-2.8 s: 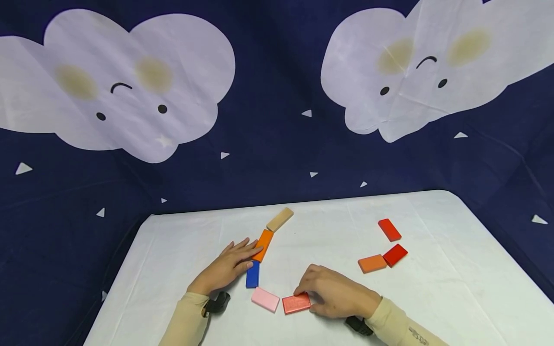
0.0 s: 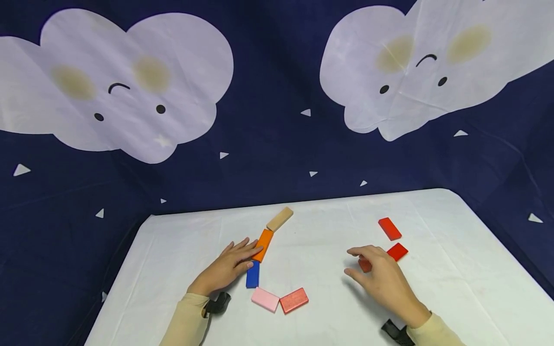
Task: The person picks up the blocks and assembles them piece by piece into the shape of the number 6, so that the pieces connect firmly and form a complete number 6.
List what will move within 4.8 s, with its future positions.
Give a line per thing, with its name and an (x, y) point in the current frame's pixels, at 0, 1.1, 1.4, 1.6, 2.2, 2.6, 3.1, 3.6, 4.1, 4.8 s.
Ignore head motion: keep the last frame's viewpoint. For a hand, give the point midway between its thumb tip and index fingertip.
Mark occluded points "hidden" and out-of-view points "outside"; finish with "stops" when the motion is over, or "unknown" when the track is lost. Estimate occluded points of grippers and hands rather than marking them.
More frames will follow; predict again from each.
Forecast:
salmon orange block: (366, 263) (366, 263) (372, 262) (372, 262) (367, 261) (366, 261) (360, 259) (348, 260) (337, 263) (325, 268)
right hand: (348, 263) (371, 259) (373, 261) (373, 264) (367, 263) (366, 262) (360, 259) (350, 260) (337, 263) (325, 269)

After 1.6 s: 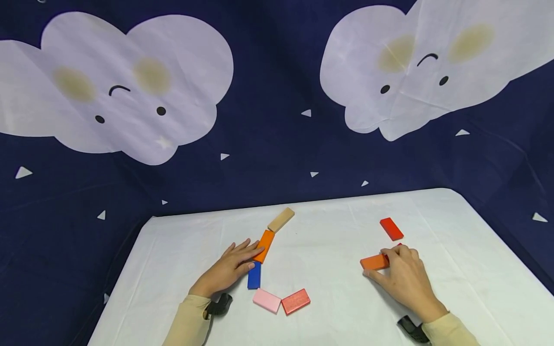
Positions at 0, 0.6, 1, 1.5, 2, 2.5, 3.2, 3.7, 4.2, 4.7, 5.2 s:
salmon orange block: (374, 262) (369, 262) (368, 261) (361, 260) (350, 261) (338, 264) (327, 269) (319, 274) (316, 277) stops
right hand: (375, 265) (369, 264) (368, 263) (362, 260) (352, 260) (339, 264) (327, 270) (319, 274) (315, 278) stops

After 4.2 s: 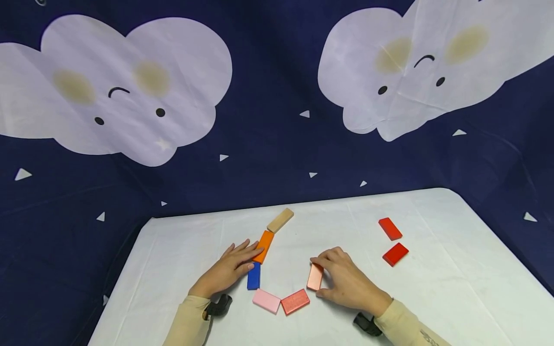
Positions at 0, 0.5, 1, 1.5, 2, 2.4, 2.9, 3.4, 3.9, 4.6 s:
right hand: (314, 278) (313, 281) (312, 281) (311, 280) (312, 280) (321, 269) (345, 257) (365, 254) (382, 247) (394, 249)

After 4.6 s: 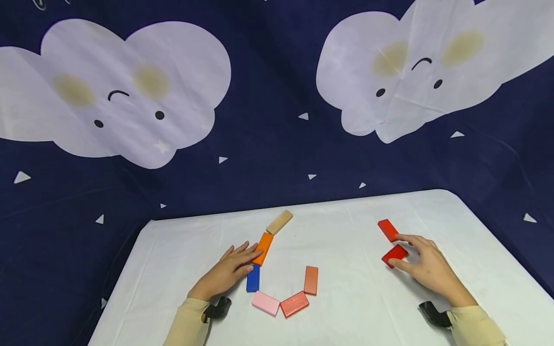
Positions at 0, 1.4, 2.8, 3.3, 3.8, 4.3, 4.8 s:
dark red block: (395, 255) (395, 254) (341, 249) (322, 247) (311, 249) (307, 250) (306, 253)
right hand: (393, 250) (395, 255) (343, 250) (323, 248) (312, 249) (309, 250) (308, 253)

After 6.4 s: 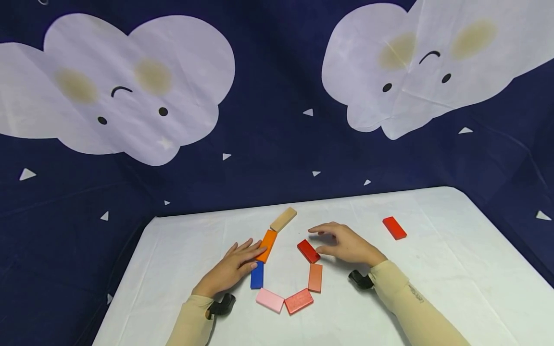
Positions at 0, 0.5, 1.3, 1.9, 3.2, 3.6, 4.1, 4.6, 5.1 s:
bright red block: (395, 228) (395, 228) (395, 228) (395, 228) (394, 228) (394, 227) (390, 226) (375, 227) (359, 230)
right hand: (314, 242) (346, 229) (382, 224) (390, 223) (393, 229) (392, 228) (389, 226) (374, 227) (359, 230)

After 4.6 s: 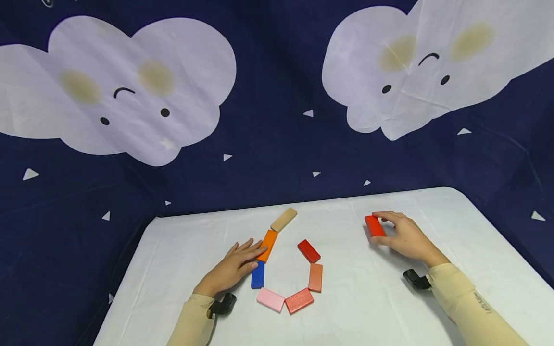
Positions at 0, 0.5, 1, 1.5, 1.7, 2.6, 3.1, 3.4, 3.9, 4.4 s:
bright red block: (375, 227) (359, 230) (349, 232) (334, 236) (326, 237) (300, 248) (291, 252) (284, 255) (282, 258) (282, 260)
right hand: (374, 227) (359, 230) (349, 233) (333, 236) (325, 238) (298, 249) (288, 254) (282, 257) stops

